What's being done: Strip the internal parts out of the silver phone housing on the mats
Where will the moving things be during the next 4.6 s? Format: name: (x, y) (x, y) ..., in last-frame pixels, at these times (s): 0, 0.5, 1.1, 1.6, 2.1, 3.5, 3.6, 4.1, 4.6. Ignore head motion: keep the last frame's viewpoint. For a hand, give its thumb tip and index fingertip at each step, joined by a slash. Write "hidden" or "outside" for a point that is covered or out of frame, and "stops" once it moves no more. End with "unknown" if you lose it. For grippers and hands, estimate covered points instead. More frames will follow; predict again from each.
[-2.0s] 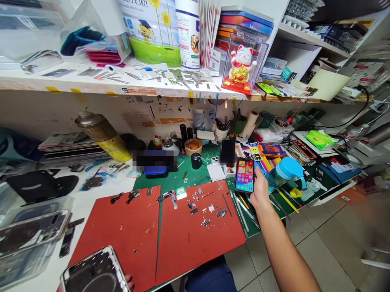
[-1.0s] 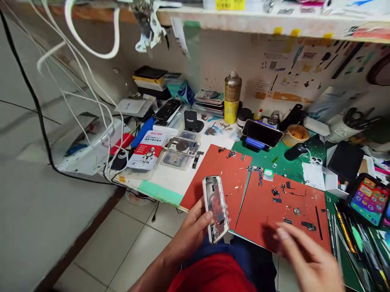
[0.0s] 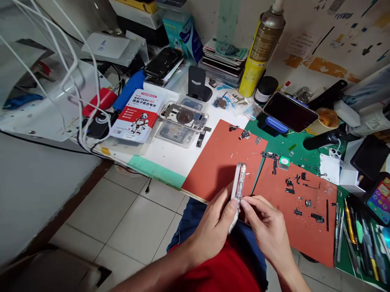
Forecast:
silver phone housing: (238, 195) (237, 195) (238, 195) (238, 195) (237, 195) (236, 196) (235, 196) (235, 197) (233, 222)
left hand: (235, 198)/(244, 187) (236, 197)/(244, 186) (236, 198)/(245, 184) (236, 199)/(246, 184) (235, 197)/(247, 191) (231, 195)/(247, 200) (231, 195)/(247, 199) (230, 196)/(246, 197) (225, 203)/(244, 235)
right hand: (243, 202)/(236, 201) (243, 201)/(237, 202) (243, 204)/(237, 202) (244, 202)/(237, 202) (242, 201)/(237, 202) (241, 202)/(239, 212) (241, 202)/(239, 211) (240, 203)/(237, 210) (280, 224)/(271, 212)

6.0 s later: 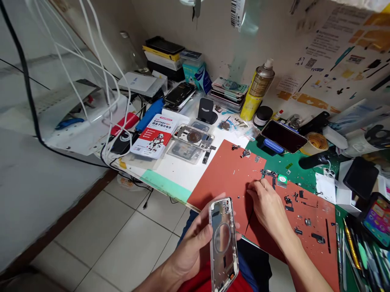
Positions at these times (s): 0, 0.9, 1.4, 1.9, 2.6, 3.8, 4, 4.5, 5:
silver phone housing: (223, 243) (234, 251) (243, 257) (245, 257) (244, 257) (243, 253) stops
left hand: (212, 225)/(222, 196) (231, 242)/(232, 203) (244, 254)/(238, 206) (247, 257)/(240, 207) (247, 254)/(239, 205) (243, 237)/(236, 202) (243, 238)/(236, 203) (247, 244)/(233, 201) (242, 236)/(233, 199)
right hand: (252, 189)/(247, 190) (252, 227)/(249, 221) (256, 229)/(257, 220) (256, 229)/(257, 221) (256, 227)/(258, 222) (254, 223)/(249, 222) (253, 224)/(248, 232) stops

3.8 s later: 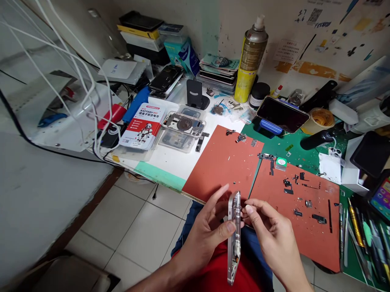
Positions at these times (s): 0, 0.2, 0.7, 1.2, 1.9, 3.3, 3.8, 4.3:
silver phone housing: (235, 237) (235, 237) (238, 235) (235, 237) (235, 238) (222, 221) (221, 214) (222, 228)
left hand: (233, 222)/(228, 188) (234, 223)/(228, 188) (238, 228)/(225, 187) (231, 221)/(225, 185) (233, 219)/(227, 185) (211, 189)/(236, 200) (209, 187)/(236, 192) (219, 192)/(247, 206)
right hand: (247, 208)/(243, 206) (246, 208)/(242, 216) (246, 206)/(242, 214) (243, 208)/(241, 214) (244, 209)/(241, 217) unknown

